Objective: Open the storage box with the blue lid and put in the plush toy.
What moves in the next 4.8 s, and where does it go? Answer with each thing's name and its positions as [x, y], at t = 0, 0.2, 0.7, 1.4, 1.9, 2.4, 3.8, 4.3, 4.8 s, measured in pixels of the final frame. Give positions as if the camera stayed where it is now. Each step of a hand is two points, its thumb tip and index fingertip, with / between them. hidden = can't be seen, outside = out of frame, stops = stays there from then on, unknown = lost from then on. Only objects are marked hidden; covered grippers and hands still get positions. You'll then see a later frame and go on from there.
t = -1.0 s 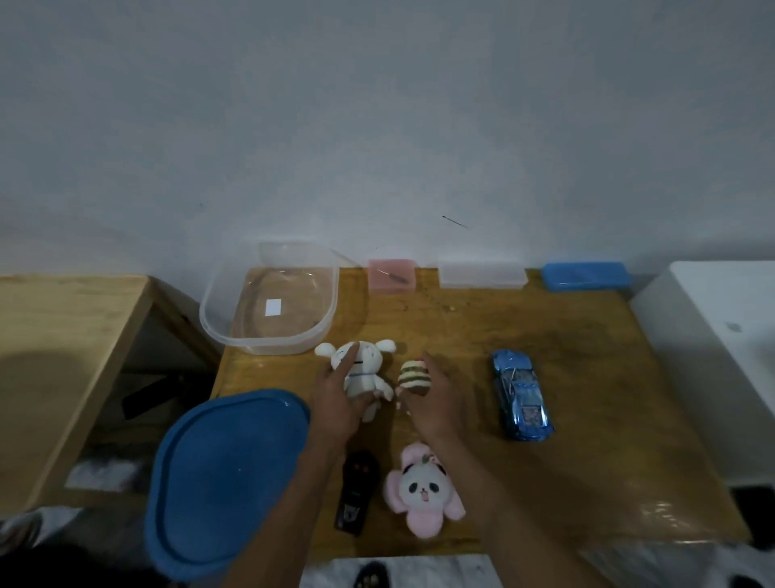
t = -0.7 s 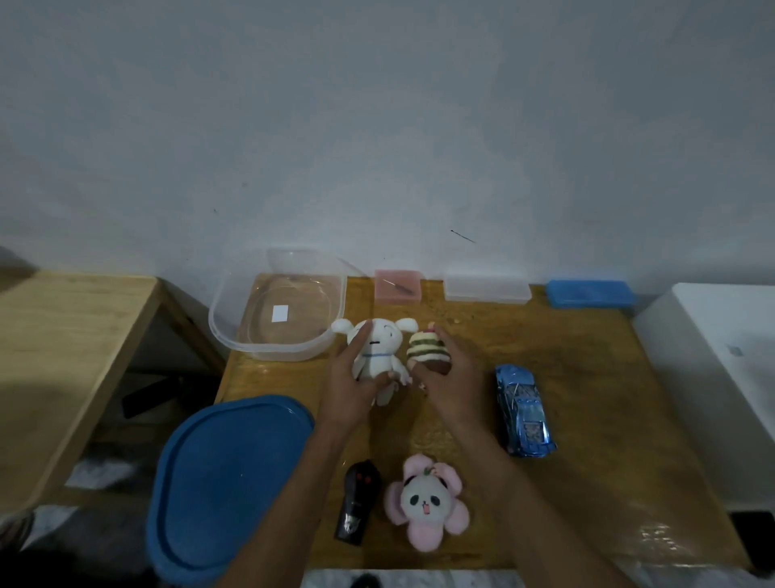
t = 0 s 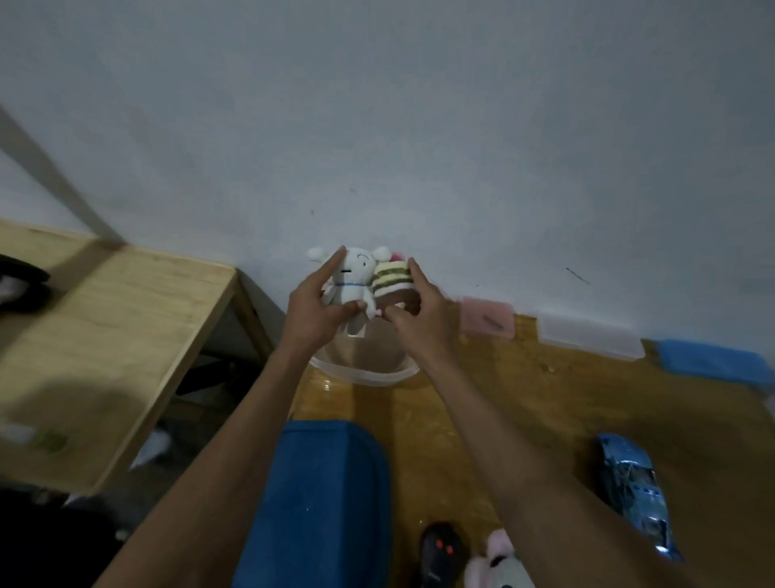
white plush dog: [354, 281] [354, 293] [359, 301] stops
black toy with red dots: [442, 560] [442, 560] [442, 560] [442, 560] [439, 549] [423, 491] [348, 334] [343, 341] [343, 341]
pink flower panda plush: [504, 573] [504, 573] [504, 573] [504, 573] [487, 557] [493, 495] [380, 339] [389, 346] [389, 346]
left hand: [364, 302]/[342, 249] [357, 307]/[345, 266] [365, 308]/[350, 274] [453, 481]/[434, 442] [458, 582]/[434, 515] [448, 506]/[415, 448] [353, 322]/[340, 290] [287, 454]/[259, 419] [300, 538]/[249, 482]
right hand: [389, 304]/[412, 258] [379, 308]/[398, 269] [379, 305]/[404, 276] [501, 455]/[515, 423] outside/[508, 544] [499, 515]/[518, 483] [380, 315]/[392, 294] [368, 432]/[385, 401] [340, 519]/[388, 450]

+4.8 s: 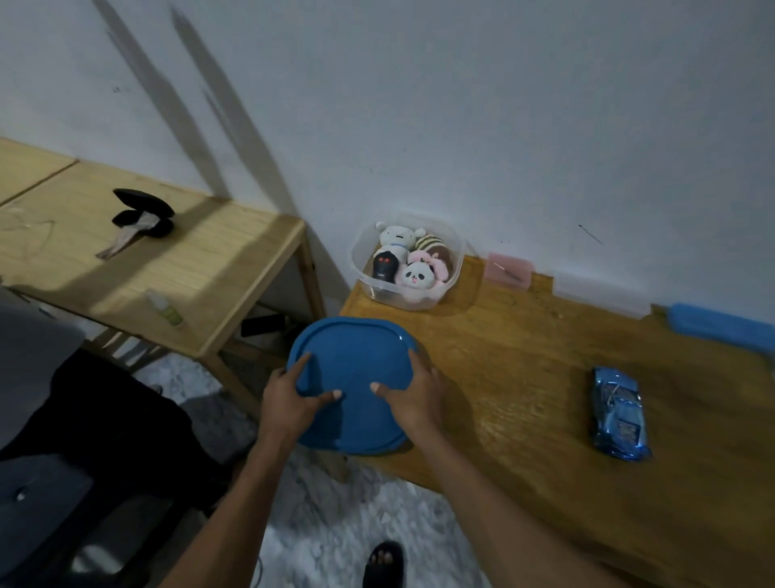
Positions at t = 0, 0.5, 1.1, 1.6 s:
blue box lid: [355, 386] [397, 263] [412, 247] [407, 252]
left hand: [341, 390]/[307, 353] [387, 271]/[344, 231] [403, 246]/[369, 221] [395, 246]/[364, 224]
right hand: [371, 382]/[412, 348] [413, 275]/[465, 234] [422, 255]/[471, 232] [413, 259]/[461, 238]

